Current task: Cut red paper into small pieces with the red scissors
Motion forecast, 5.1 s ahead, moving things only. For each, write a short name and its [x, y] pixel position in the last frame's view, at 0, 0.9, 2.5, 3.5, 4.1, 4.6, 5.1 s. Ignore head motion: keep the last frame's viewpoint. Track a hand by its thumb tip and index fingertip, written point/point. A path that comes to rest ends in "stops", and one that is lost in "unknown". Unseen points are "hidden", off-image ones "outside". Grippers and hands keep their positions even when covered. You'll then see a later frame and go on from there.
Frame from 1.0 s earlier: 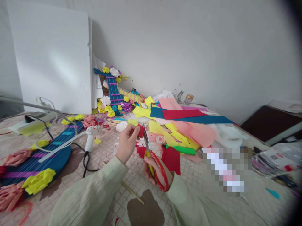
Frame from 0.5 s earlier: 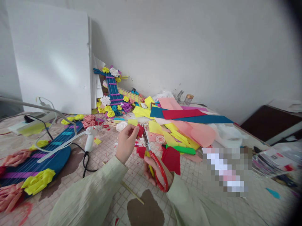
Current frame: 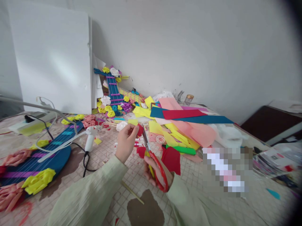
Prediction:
scissors with red and yellow handles: [150, 155] [149, 155] [149, 155] [149, 154] [146, 161] [144, 165] [154, 151]
small red paper piece: [140, 130] [139, 130] [138, 129] [139, 129] [119, 117] [123, 123] [132, 129]
left hand: [139, 126]/[138, 133] [138, 126]/[138, 133] [137, 125]/[137, 132] [139, 126]/[138, 132] [120, 114]/[120, 118] [125, 117]/[124, 124] [133, 122]/[130, 130]
right hand: [141, 160]/[139, 158] [141, 160]/[138, 160] [141, 160]/[138, 159] [142, 159]/[138, 159] [143, 161]/[139, 159] [147, 162]/[142, 160] [150, 157]/[146, 156]

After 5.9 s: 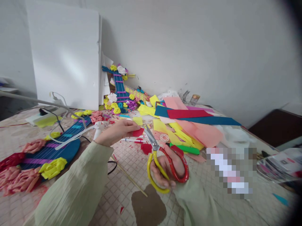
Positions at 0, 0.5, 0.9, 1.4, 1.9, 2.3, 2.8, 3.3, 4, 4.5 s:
scissors with red and yellow handles: [158, 150] [182, 141] [184, 141] [184, 139] [188, 138] [189, 138] [188, 138] [191, 138] [186, 142] [185, 140]
small red paper piece: [137, 132] [159, 152] [163, 153] [164, 148] [166, 146] [167, 146] [166, 146] [168, 144] [161, 141] [161, 145]
left hand: [142, 127]/[139, 132] [162, 147]/[160, 154] [165, 148]/[157, 150] [150, 143]/[149, 146] [142, 150]/[141, 151] [138, 140]/[137, 142] [125, 107]/[121, 108] [129, 108]/[127, 106] [163, 142]/[159, 148] [164, 145]/[159, 152]
right hand: [158, 150]/[154, 151] [161, 147]/[164, 141] [164, 148]/[166, 142] [166, 143]/[167, 141] [169, 142]/[170, 141] [170, 141]/[170, 140] [170, 141]/[170, 140] [172, 139]/[171, 138] [170, 139]/[169, 140] [167, 140]/[169, 139]

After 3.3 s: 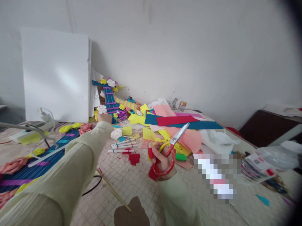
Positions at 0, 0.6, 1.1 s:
small red paper piece: [151, 153] [144, 150] [144, 154]
left hand: [117, 119]/[115, 117] [145, 152]/[142, 157] [145, 155]/[142, 162]

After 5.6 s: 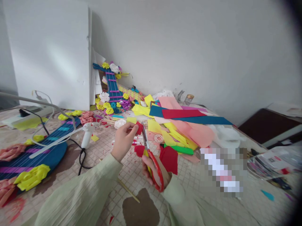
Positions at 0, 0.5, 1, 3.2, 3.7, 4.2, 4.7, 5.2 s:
scissors with red and yellow handles: [148, 153] [148, 153] [148, 154] [151, 148] [156, 144] [161, 142] stops
small red paper piece: [139, 128] [138, 128] [137, 127] [126, 111] [133, 121] [144, 133] [145, 153] [149, 153]
left hand: [139, 126]/[138, 131] [137, 125]/[137, 130] [137, 124]/[136, 129] [128, 112]/[127, 118] unknown
right hand: [143, 154]/[141, 165] [142, 154]/[143, 166] [142, 155]/[144, 169] [140, 157]/[136, 157] [141, 159]/[138, 158] [153, 144]/[148, 147] [150, 149]/[153, 153] [152, 148]/[153, 151]

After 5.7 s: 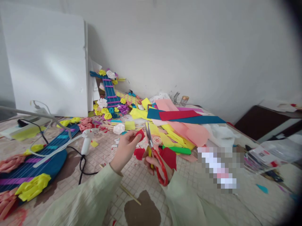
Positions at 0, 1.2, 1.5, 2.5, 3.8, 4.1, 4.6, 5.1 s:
scissors with red and yellow handles: [152, 149] [156, 147] [162, 144] [164, 143] [169, 141] stops
small red paper piece: [141, 135] [143, 138] [145, 140] [152, 151] [141, 153] [141, 152] [143, 154] [150, 153]
left hand: [143, 134]/[142, 138] [146, 138]/[144, 143] [148, 140]/[144, 147] [154, 151]/[151, 157] [136, 162]/[134, 161] [136, 161]/[136, 159] [143, 159]/[144, 156] [152, 158]/[151, 152]
right hand: [146, 156]/[145, 158] [150, 149]/[146, 153] [153, 148]/[151, 149] [154, 147]/[155, 149] [159, 143]/[160, 146] [158, 143]/[160, 146] [157, 143]/[158, 147] [153, 149]/[156, 146]

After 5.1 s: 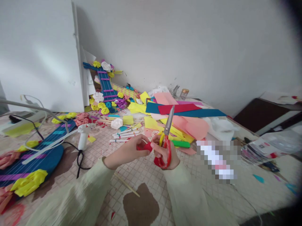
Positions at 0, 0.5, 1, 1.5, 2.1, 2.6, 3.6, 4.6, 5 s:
scissors with red and yellow handles: [167, 136] [154, 141] [147, 147] [147, 147] [147, 147] [148, 146] hidden [147, 147] [147, 147]
small red paper piece: [148, 147] [139, 132] [137, 133] [137, 133] [137, 132] [138, 132] [134, 128] stops
left hand: [150, 152]/[149, 146] [140, 131]/[140, 135] [139, 131]/[137, 137] [138, 131]/[136, 137] [138, 131]/[136, 137] [138, 130]/[137, 136] [136, 125]/[134, 132] stops
right hand: [151, 143]/[154, 140] [146, 151]/[146, 151] [141, 154]/[137, 151] unknown

